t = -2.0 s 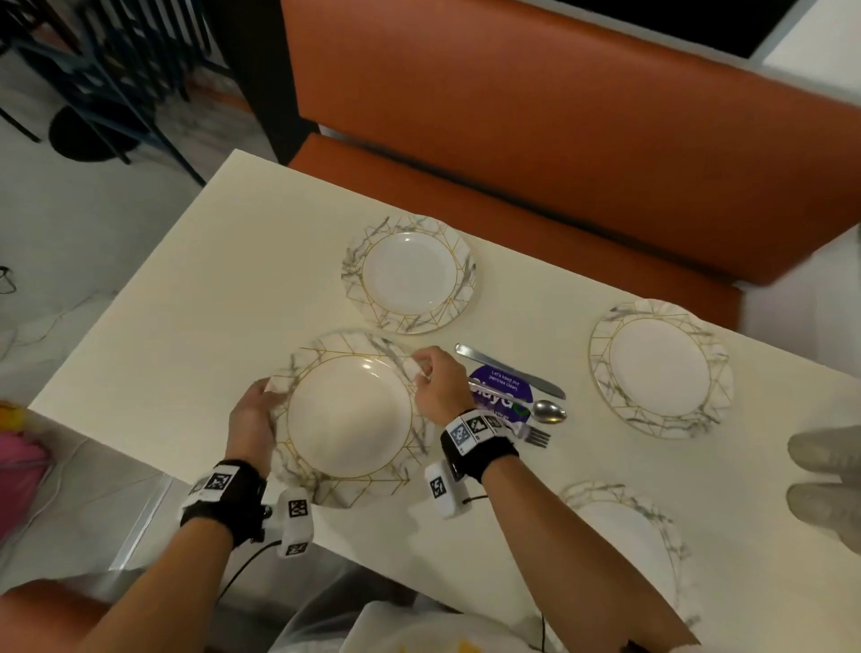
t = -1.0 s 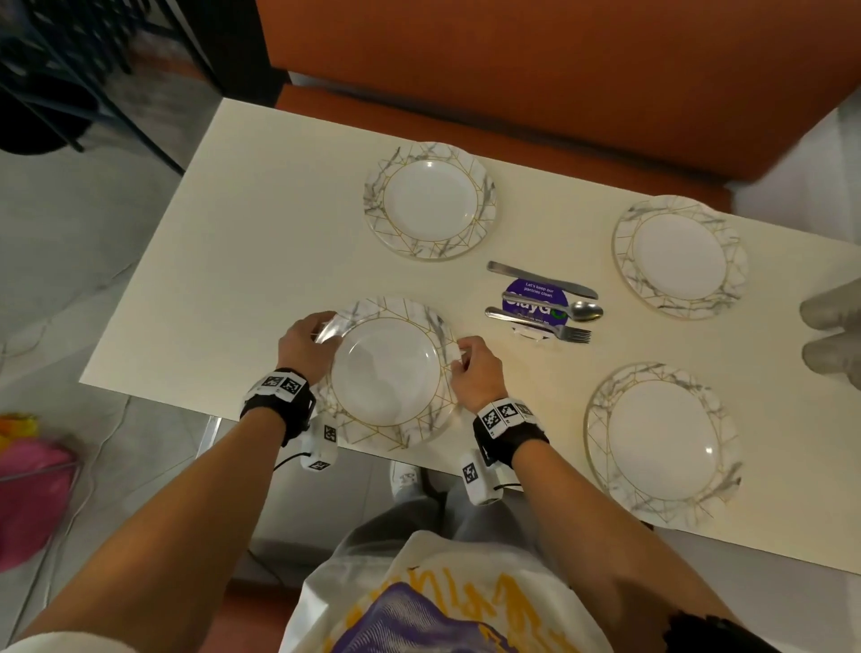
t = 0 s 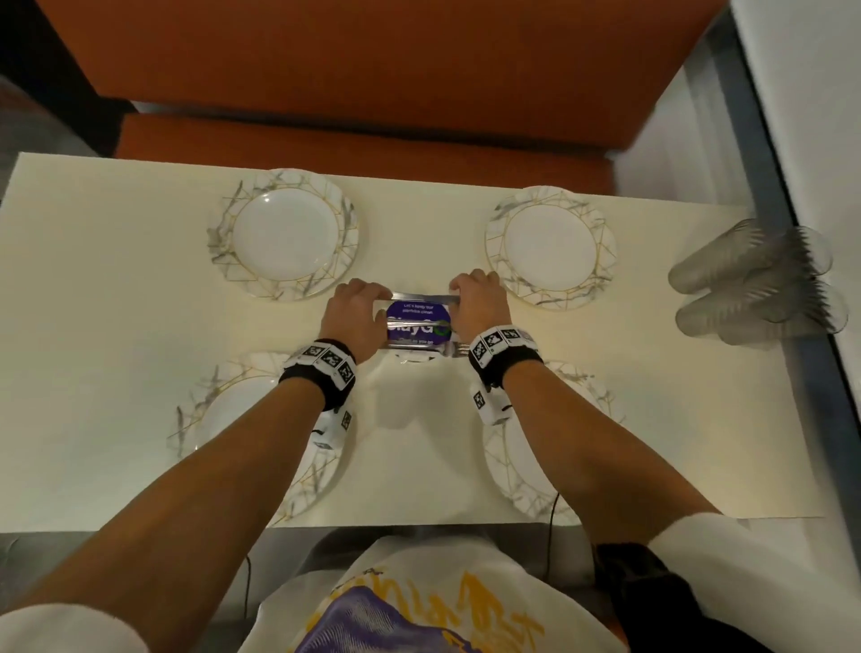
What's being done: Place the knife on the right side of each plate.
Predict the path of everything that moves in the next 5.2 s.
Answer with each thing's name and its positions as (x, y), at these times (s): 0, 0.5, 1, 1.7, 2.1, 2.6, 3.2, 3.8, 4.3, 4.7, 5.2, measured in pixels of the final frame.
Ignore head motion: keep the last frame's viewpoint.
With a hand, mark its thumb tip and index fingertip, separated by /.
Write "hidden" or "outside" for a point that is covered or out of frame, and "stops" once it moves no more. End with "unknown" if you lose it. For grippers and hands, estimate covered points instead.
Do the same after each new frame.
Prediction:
silver table knife: hidden hidden hidden hidden (358, 414) (369, 442) (352, 453) (365, 452) stops
silver table knife: hidden hidden hidden hidden hidden hidden hidden hidden (550, 378) (663, 426) (650, 446)
silver table knife: (421, 296) (426, 298) (424, 283) (358, 321) (303, 371) (296, 379) (292, 377) (365, 383) (497, 375) (551, 375) (553, 387)
left hand: (379, 314)/(384, 299) (403, 298)/(411, 297) (398, 294)/(403, 292) (360, 338)/(358, 334) (308, 386)/(307, 380) (301, 396)/(301, 390) (298, 393)/(299, 388) (369, 395)/(371, 391) (499, 390)/(500, 385) (536, 392)/(548, 384) (541, 396)/(557, 389)
right hand: (456, 302)/(454, 289) (450, 298)/(452, 299) (445, 278)/(441, 276) (368, 311)/(370, 312) (369, 398)/(364, 406) (377, 435)/(380, 406) (358, 460)/(353, 420) (397, 387)/(399, 366) (549, 369)/(546, 370) (665, 417)/(661, 415) (658, 436)/(652, 415)

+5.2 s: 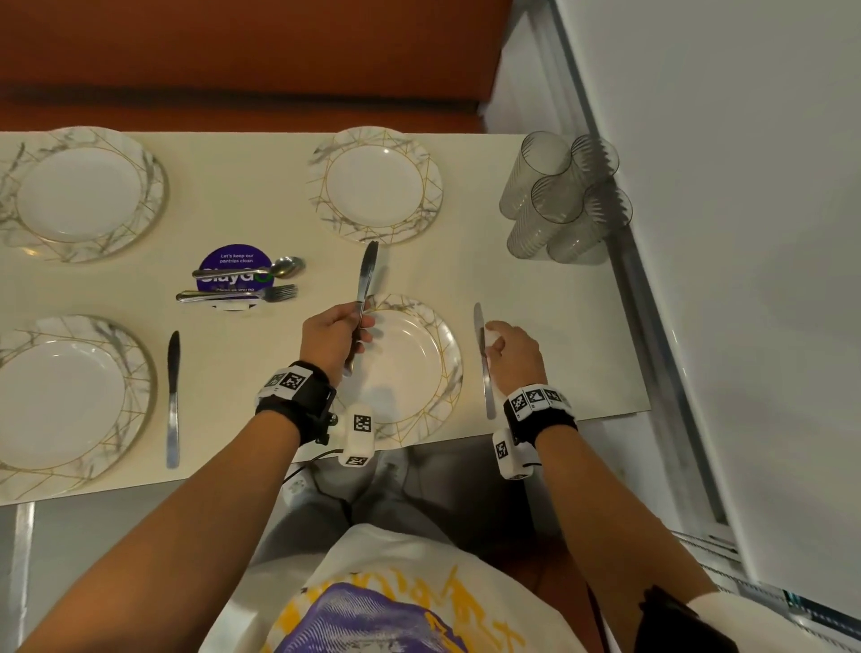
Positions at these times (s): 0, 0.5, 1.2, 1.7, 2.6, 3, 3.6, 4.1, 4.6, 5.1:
silver table knife: (484, 359) (472, 366) hidden hidden (461, 363) stops
silver table knife: hidden hidden hidden hidden hidden (241, 213) (290, 191) (292, 192) (294, 187) (292, 184)
silver table knife: (361, 304) (362, 304) (363, 292) (262, 267) (173, 237) (261, 211) (364, 195) (375, 196) (372, 200) (366, 197)
left hand: (353, 317)/(368, 308) (354, 318)/(369, 310) (354, 311)/(369, 301) (256, 290)/(270, 280) (173, 236)/(173, 209) (236, 209)/(237, 194) (284, 185)/(288, 175) (288, 195)/(282, 167) (291, 200)/(294, 173) (285, 202)/(290, 173)
right hand: (492, 349)/(487, 331) (476, 360)/(468, 331) (442, 296)/(438, 281) (294, 213)/(292, 216) (198, 274)/(207, 266) (261, 231)/(273, 225) (364, 214)/(370, 210) (375, 214)/(381, 209) (373, 218)/(378, 214) (367, 216)/(371, 211)

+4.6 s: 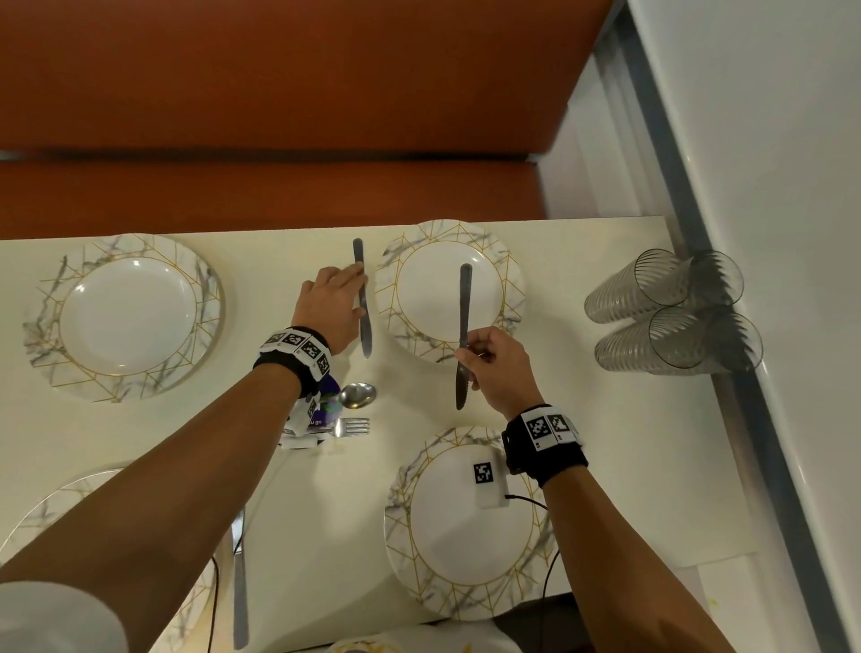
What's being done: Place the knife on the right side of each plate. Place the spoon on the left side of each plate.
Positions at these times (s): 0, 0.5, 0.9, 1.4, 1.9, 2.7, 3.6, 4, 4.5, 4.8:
silver table knife: (463, 337) (456, 334) (448, 329) (390, 325) (166, 351) (25, 331) (30, 325) stops
silver spoon: (347, 396) (347, 396) (347, 396) (347, 396) (347, 396) (347, 396) (347, 396) (347, 396) (326, 398) (343, 393)
left hand: (359, 313)/(361, 280) (354, 318)/(358, 282) (358, 323)/(360, 290) (327, 319)/(328, 303) (159, 347)/(157, 334) (15, 325)/(15, 324) (17, 338)/(22, 306) (6, 331)/(5, 296) (227, 391)/(240, 376) (293, 394)/(304, 379)
right hand: (460, 350)/(465, 345) (453, 348)/(457, 342) (445, 342)/(451, 334) (391, 339)/(395, 331) (169, 374)/(171, 365) (158, 383)/(135, 379) (179, 391)/(160, 386) (211, 399)/(194, 393) (348, 394)/(345, 386) (369, 391)/(369, 389)

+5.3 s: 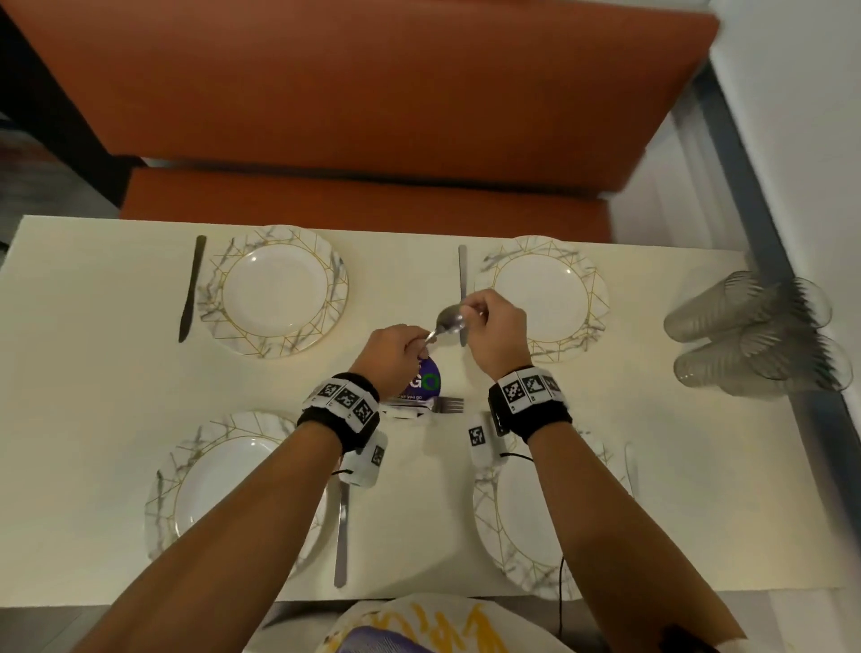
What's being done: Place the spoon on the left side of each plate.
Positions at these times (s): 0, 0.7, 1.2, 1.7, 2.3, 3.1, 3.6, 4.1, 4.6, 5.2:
silver spoon: hidden hidden (368, 482) (369, 505) (367, 507) stops
silver spoon: hidden hidden hidden hidden hidden (516, 429) (653, 486) (646, 497) (643, 497) hidden
silver spoon: (433, 334) (384, 372) (309, 421) (302, 432) (307, 434) (488, 444) (575, 445) (579, 454) (576, 454) (548, 450)
left hand: (416, 341)/(429, 352) (382, 379)/(388, 379) (306, 428)/(314, 427) (299, 440)/(308, 439) (303, 442)/(312, 438) (495, 455)/(496, 452) (576, 453)/(586, 457) (589, 456)/(593, 467) (582, 460)/(589, 466) (543, 460)/(557, 465)
right hand: (470, 309)/(465, 306) (392, 358)/(396, 360) (371, 474)/(370, 479) (370, 494)/(373, 500) (380, 493)/(378, 500) (521, 441)/(518, 444) (679, 495)/(669, 496) (670, 508)/(666, 513) (665, 506)/(663, 510) (617, 442)/(610, 440)

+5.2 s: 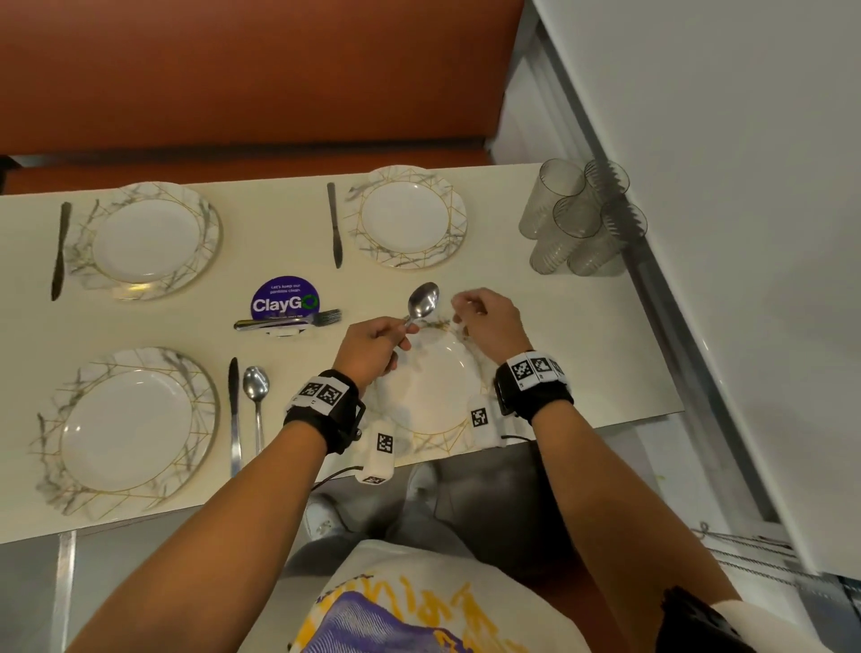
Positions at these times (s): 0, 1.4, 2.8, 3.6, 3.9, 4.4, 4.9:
silver spoon: hidden hidden (322, 217) (304, 220) stops
silver spoon: (406, 322) (296, 238) (394, 234) (250, 227) (102, 236) (1, 236) (29, 245)
left hand: (398, 327)/(413, 331) (302, 256)/(300, 245) (325, 224)/(320, 222) (243, 240)/(252, 244) (121, 247)/(124, 248) (18, 246)/(18, 242) (30, 252)/(36, 255)
right hand: (457, 300)/(456, 303) (313, 261)/(317, 262) (401, 251)/(402, 254) (266, 244)/(269, 246) (127, 255)/(135, 258) (126, 279)/(115, 273) (170, 277)/(158, 272)

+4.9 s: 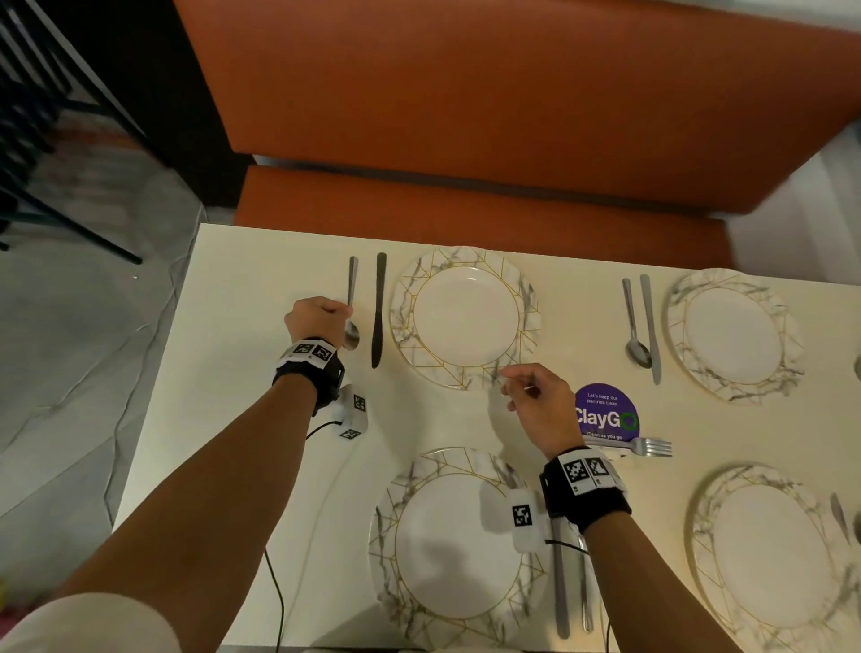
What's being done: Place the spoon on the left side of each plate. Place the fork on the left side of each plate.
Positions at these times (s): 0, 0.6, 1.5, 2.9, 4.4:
bunch of silver forks: (623, 444) (623, 444) (617, 447) (584, 431) (467, 508)
left hand: (347, 308)/(345, 309) (354, 312)/(349, 310) (589, 421)/(590, 419) (597, 453)/(586, 443) (345, 547)/(355, 555)
right hand: (513, 381)/(504, 375) (523, 391)/(515, 387) (659, 452)/(671, 434) (609, 422)/(595, 411) (477, 487)/(466, 483)

